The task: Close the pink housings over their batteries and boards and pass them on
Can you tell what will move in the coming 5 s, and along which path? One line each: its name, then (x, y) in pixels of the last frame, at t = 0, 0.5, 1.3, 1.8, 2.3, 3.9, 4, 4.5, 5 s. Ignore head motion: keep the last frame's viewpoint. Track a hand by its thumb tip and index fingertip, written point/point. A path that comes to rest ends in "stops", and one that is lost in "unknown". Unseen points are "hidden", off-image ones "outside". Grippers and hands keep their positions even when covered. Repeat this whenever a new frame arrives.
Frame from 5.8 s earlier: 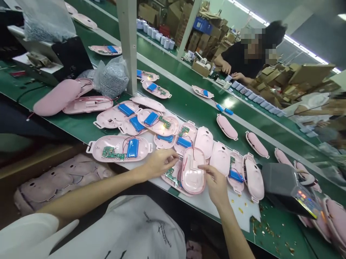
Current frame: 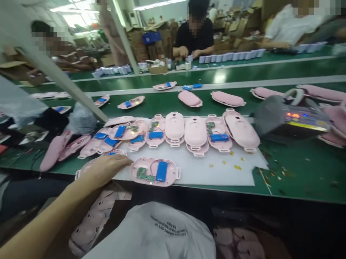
pink housing lid: hidden hidden (193, 178) (177, 164) (159, 158) (153, 151) (158, 151) stops
left hand: (125, 164)/(132, 165) (137, 155)/(135, 157) (136, 156)/(137, 158) (131, 154)/(134, 155) (131, 155)/(133, 155) (141, 148)/(140, 148) (140, 146)/(142, 146) (137, 148)/(142, 144) (136, 148)/(142, 145)

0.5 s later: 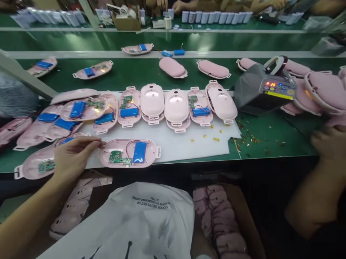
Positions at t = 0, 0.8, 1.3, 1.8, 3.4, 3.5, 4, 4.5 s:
pink housing lid: hidden (174, 157) (157, 145) (134, 141) (127, 133) (133, 133) stops
left hand: (102, 140)/(99, 142) (99, 141)/(103, 143) (92, 139)/(98, 140) (89, 140)/(94, 140) (108, 131)/(108, 131) (106, 128)/(110, 128) (101, 131)/(109, 126) (101, 131)/(110, 128)

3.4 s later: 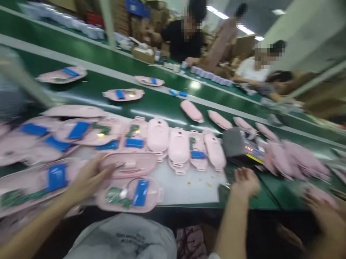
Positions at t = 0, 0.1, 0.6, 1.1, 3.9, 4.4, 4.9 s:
pink housing lid: (129, 164) (132, 165) (121, 167) (121, 167) (190, 114) stops
pink housing lid: hidden hidden hidden hidden hidden (214, 215) (147, 170)
left hand: (116, 165)/(113, 163) (116, 164)/(117, 161) (109, 166)/(117, 159) (109, 166)/(117, 160) (119, 191)/(117, 186) (121, 172)/(124, 169) (116, 170)/(117, 166)
right hand: (255, 170)/(251, 172) (228, 162)/(227, 165) (111, 163)/(114, 166) (108, 165)/(112, 168) unknown

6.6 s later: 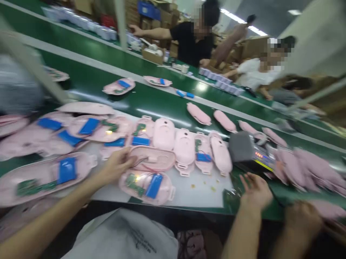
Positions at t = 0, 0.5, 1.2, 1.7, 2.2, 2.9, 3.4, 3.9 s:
pink housing lid: (152, 158) (130, 161) (129, 175) (135, 185) (167, 100) (183, 111) stops
pink housing base with battery and board: (146, 186) (146, 186) (146, 186) (135, 189) (169, 104) hidden hidden hidden
pink housing base with battery and board: (119, 86) (119, 86) (119, 86) (119, 86) (125, 87) (137, 181) (147, 180) (139, 182)
left hand: (138, 157)/(134, 161) (127, 161)/(135, 158) (129, 173)/(134, 172) (133, 109)/(137, 106) (133, 63)/(131, 62) (157, 172)/(162, 175) (135, 187)/(138, 179) (133, 179)/(132, 181)
right hand: (256, 171)/(250, 174) (128, 157)/(131, 160) (139, 168)/(137, 170) (148, 191)/(141, 173) (169, 110)/(176, 103) unknown

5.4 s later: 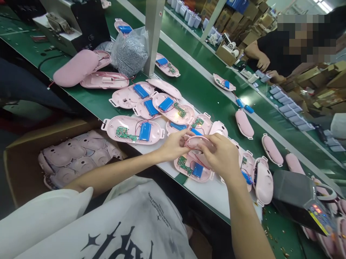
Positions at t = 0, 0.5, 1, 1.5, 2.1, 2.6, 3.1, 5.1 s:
pink housing lid: (198, 149) (186, 144) hidden hidden (191, 148) (191, 149) (193, 147) (239, 115)
right hand: (202, 142)/(201, 143) (200, 147)/(200, 142) (320, 215)/(300, 211) (314, 215)/(313, 222) (194, 145)/(193, 147) (193, 144)/(197, 148) (194, 142)/(195, 145) unknown

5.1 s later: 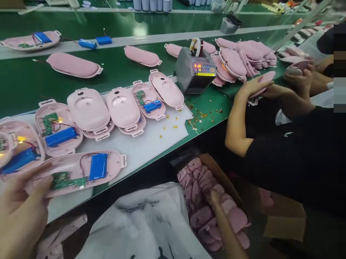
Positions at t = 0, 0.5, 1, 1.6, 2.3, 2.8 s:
pink housing base with battery and board: hidden (95, 175) (93, 184) stops
pink housing lid: hidden hidden (202, 173) (76, 176) (79, 165) outside

